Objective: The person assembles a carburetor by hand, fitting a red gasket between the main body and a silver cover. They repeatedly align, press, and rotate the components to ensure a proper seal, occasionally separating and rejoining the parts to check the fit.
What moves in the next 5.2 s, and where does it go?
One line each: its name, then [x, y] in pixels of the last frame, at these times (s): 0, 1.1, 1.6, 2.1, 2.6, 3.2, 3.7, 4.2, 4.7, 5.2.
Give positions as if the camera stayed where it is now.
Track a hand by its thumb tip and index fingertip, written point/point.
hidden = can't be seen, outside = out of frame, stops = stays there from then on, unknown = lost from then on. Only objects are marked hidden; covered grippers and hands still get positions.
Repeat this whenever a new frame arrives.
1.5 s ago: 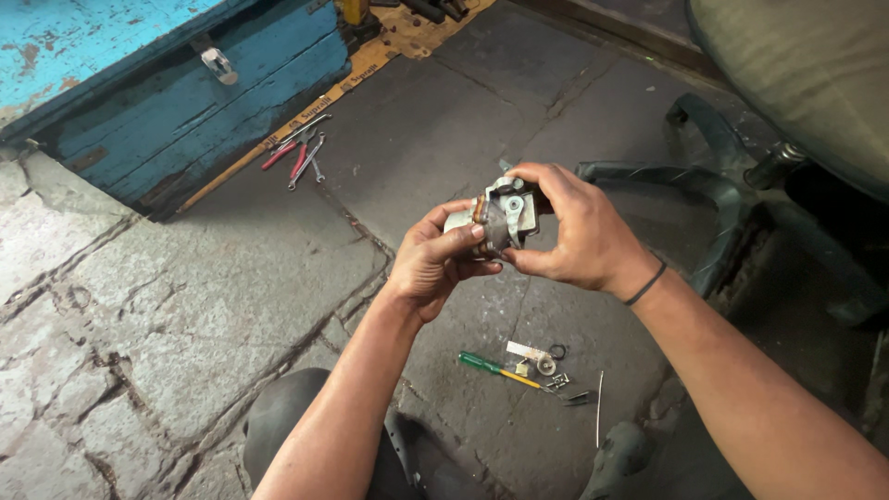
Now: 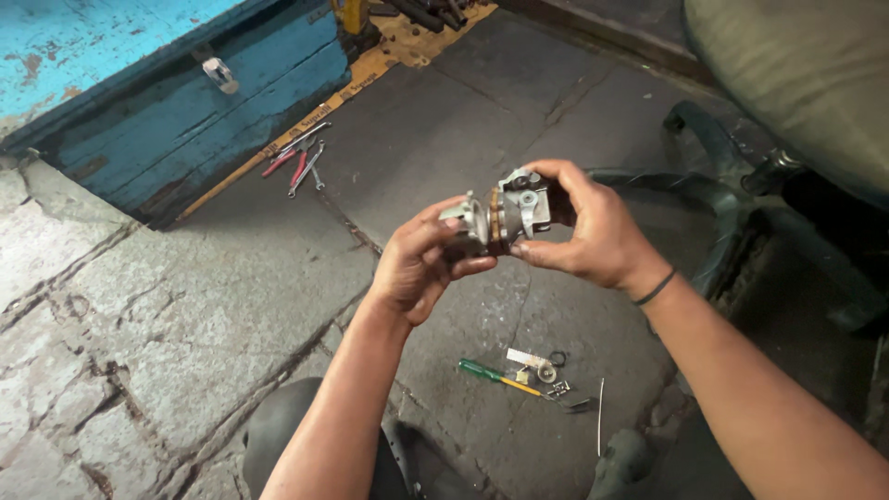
silver carburetor cover: [464, 228] [450, 232] [448, 235] [462, 245] [468, 245] [467, 244] [466, 246] [467, 247] [433, 215] [465, 230]
carburetor body with red gasket: [522, 211] [527, 205] [528, 217] [516, 231] [514, 229] [510, 237] [511, 237] [509, 239] [535, 206] [532, 223]
left hand: [454, 221]/[475, 200] [417, 206]/[473, 209] [415, 198]/[465, 224] [432, 204]/[468, 234] [437, 205]/[468, 244] [435, 205]/[468, 238] [437, 205]/[466, 242] [442, 205]/[470, 243] [403, 196]/[434, 211] [468, 222]/[467, 211]
right hand: [519, 251]/[524, 173] [558, 211]/[522, 175] [565, 185]/[528, 180] [489, 230]/[505, 207] [486, 232]/[504, 208] [475, 241]/[496, 217] [479, 237]/[499, 216] [479, 237]/[498, 219] [577, 200]/[533, 163] [542, 232]/[520, 181]

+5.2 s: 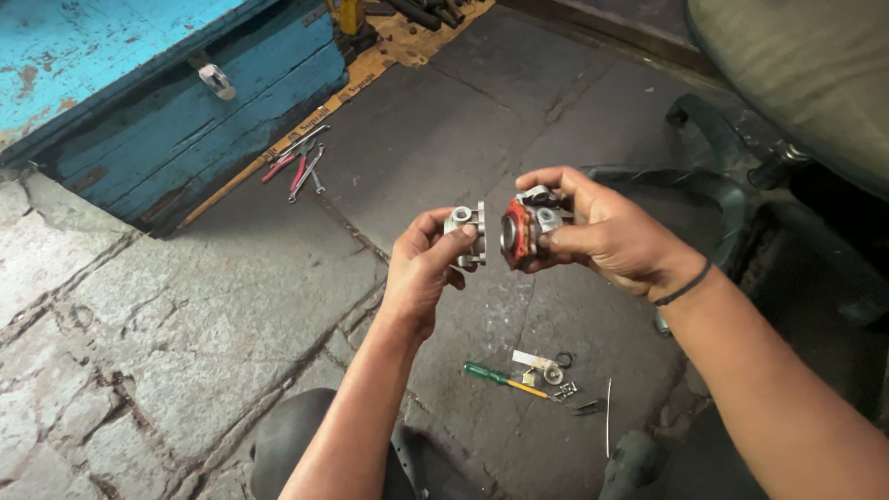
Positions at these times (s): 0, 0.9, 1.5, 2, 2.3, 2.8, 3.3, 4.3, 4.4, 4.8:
silver carburetor cover: [465, 236] [484, 240] [483, 240] [469, 244] [468, 246] [517, 206] [507, 213] [496, 197] stops
carburetor body with red gasket: [533, 228] [533, 231] [531, 232] [509, 249] [494, 265] [524, 244] [514, 245] [500, 231] stops
left hand: [468, 228]/[467, 216] [493, 243]/[481, 221] [489, 234]/[482, 228] [490, 228]/[455, 228] [456, 212]/[450, 214] [440, 206]/[442, 213] [515, 263]/[476, 200] [501, 243]/[466, 190] stops
right hand: [544, 238]/[520, 185] [529, 238]/[515, 194] [527, 239]/[512, 196] [519, 237]/[492, 219] [527, 211]/[478, 228] [572, 175]/[498, 199] [562, 177]/[495, 197] [544, 159]/[484, 178] [538, 156]/[483, 177] [536, 158]/[487, 176]

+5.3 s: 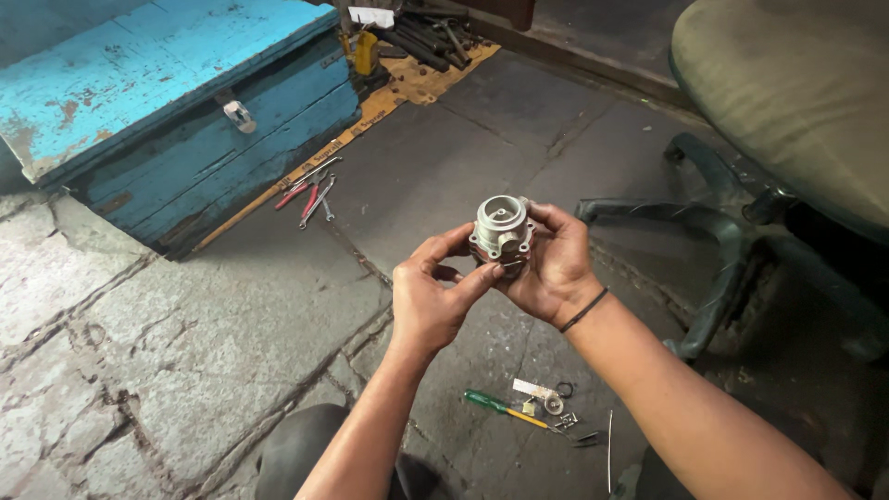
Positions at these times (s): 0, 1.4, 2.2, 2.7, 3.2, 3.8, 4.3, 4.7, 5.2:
silver carburetor cover: [501, 228] [502, 226] [499, 228] [499, 227] [499, 227] [481, 243] [477, 241] [480, 242] [486, 236]
carburetor body with red gasket: [506, 261] [507, 260] [504, 263] [504, 263] [504, 262] [491, 274] [494, 275] [496, 272] [504, 260]
left hand: [498, 269]/[474, 224] [499, 270]/[472, 238] [496, 269]/[470, 244] [496, 269]/[471, 243] [497, 269]/[471, 241] [502, 267]/[462, 230] [479, 261]/[462, 218] [469, 263]/[459, 216] [502, 271]/[465, 221]
right hand: [534, 203]/[495, 209] [531, 203]/[488, 208] [533, 206]/[486, 209] [535, 204]/[491, 207] [541, 190]/[487, 207] [526, 202]/[471, 221] [522, 206]/[465, 228] [526, 204]/[466, 225] [534, 197]/[471, 219]

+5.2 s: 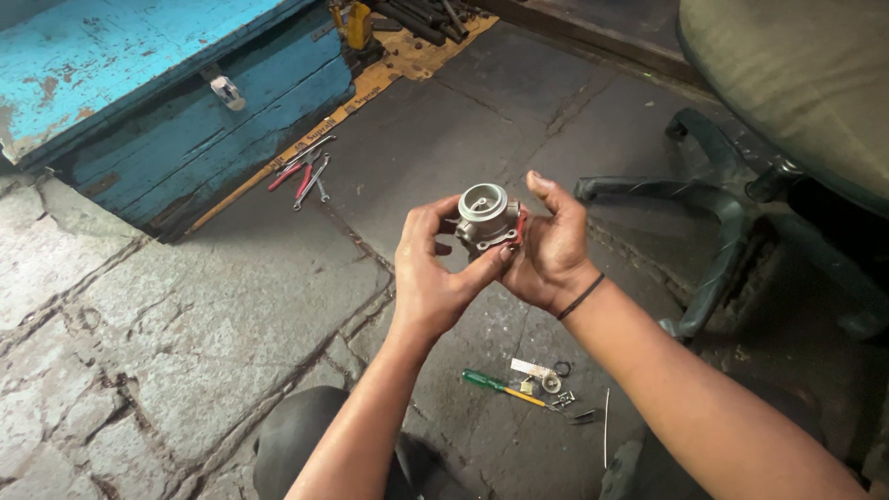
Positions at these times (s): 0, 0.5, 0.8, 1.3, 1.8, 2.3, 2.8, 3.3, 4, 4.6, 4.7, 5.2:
silver carburetor cover: [486, 217] [491, 215] [493, 199] [486, 190] [482, 187] [483, 188] [484, 187] [483, 189] [482, 186] [493, 190] stops
carburetor body with red gasket: [504, 242] [504, 247] [507, 234] [500, 225] [496, 222] [497, 223] [498, 224] [498, 225] [498, 222] [506, 226] stops
left hand: [502, 252]/[464, 200] [506, 252]/[472, 202] [480, 237]/[459, 197] [469, 227]/[459, 211] [469, 228]/[456, 212] [471, 228]/[457, 211] [471, 231]/[459, 214] [472, 233]/[459, 217] [472, 231]/[456, 214] [482, 231]/[471, 215] stops
right hand: [536, 175]/[470, 199] [537, 175]/[479, 197] [542, 190]/[498, 192] [536, 204]/[496, 189] [527, 202]/[490, 182] [524, 206]/[496, 189] [531, 206]/[489, 187] [526, 207]/[492, 188] [532, 202]/[488, 182] [537, 204]/[497, 186] [538, 204]/[496, 185] [538, 204]/[490, 183]

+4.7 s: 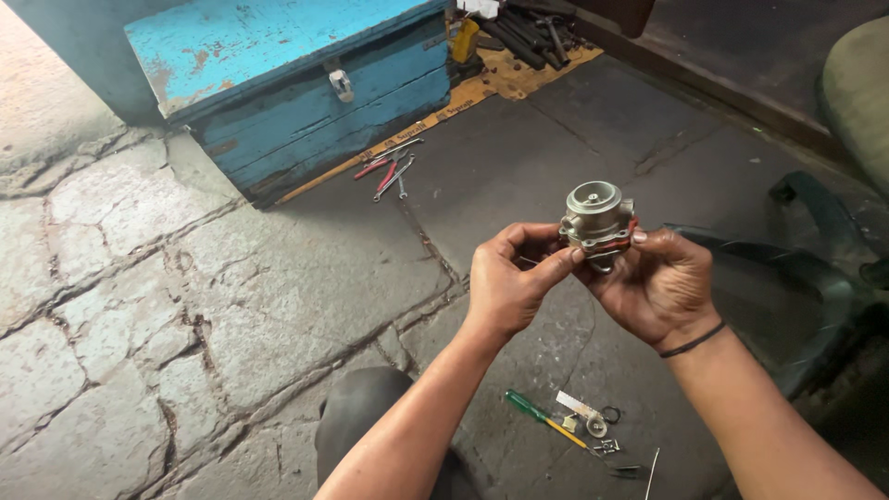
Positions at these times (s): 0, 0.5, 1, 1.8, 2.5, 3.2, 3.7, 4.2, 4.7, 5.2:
silver carburetor cover: [596, 212] [596, 214] [600, 215] [596, 244] [591, 248] [599, 248] [605, 253] [617, 261] [644, 241] [623, 256]
carburetor body with red gasket: [603, 251] [604, 251] [606, 249] [598, 281] [594, 285] [598, 282] [604, 284] [628, 300] [669, 287] [639, 292]
left hand: [577, 251]/[563, 233] [579, 253]/[567, 233] [594, 261]/[567, 232] [613, 300]/[557, 209] [617, 292]/[549, 208] [617, 288]/[564, 188] [616, 293]/[610, 226] [639, 304]/[617, 233] [675, 293]/[651, 208] [660, 298]/[629, 232]
right hand: [643, 236]/[599, 208] [642, 236]/[592, 206] [678, 212]/[599, 199] [661, 208]/[584, 210] [655, 219]/[582, 221] [633, 223]/[599, 229] [640, 218]/[596, 235] [675, 258]/[614, 262] [657, 339]/[642, 246] [613, 316]/[635, 269]

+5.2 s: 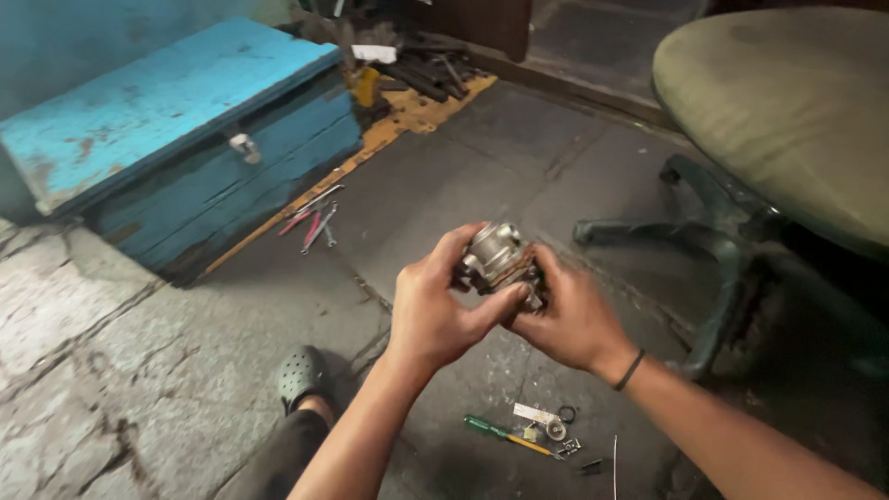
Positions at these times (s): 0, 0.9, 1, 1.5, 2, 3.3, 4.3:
silver carburetor cover: [492, 251] [484, 270] [487, 275] [486, 272] [477, 264] [460, 266] [454, 267]
carburetor body with red gasket: [518, 282] [532, 287] [536, 293] [535, 284] [525, 270] [505, 265] [497, 265]
left hand: [522, 287]/[487, 229] [488, 276]/[496, 254] [491, 280]/[496, 258] [502, 288]/[493, 251] [500, 290]/[488, 246] [484, 288]/[474, 247] [475, 283]/[469, 243]
right hand: [497, 310]/[513, 260] [509, 319]/[512, 254] [512, 321]/[524, 253] [507, 311]/[523, 247] [507, 302]/[516, 237] [492, 300]/[492, 229] [476, 312]/[475, 230]

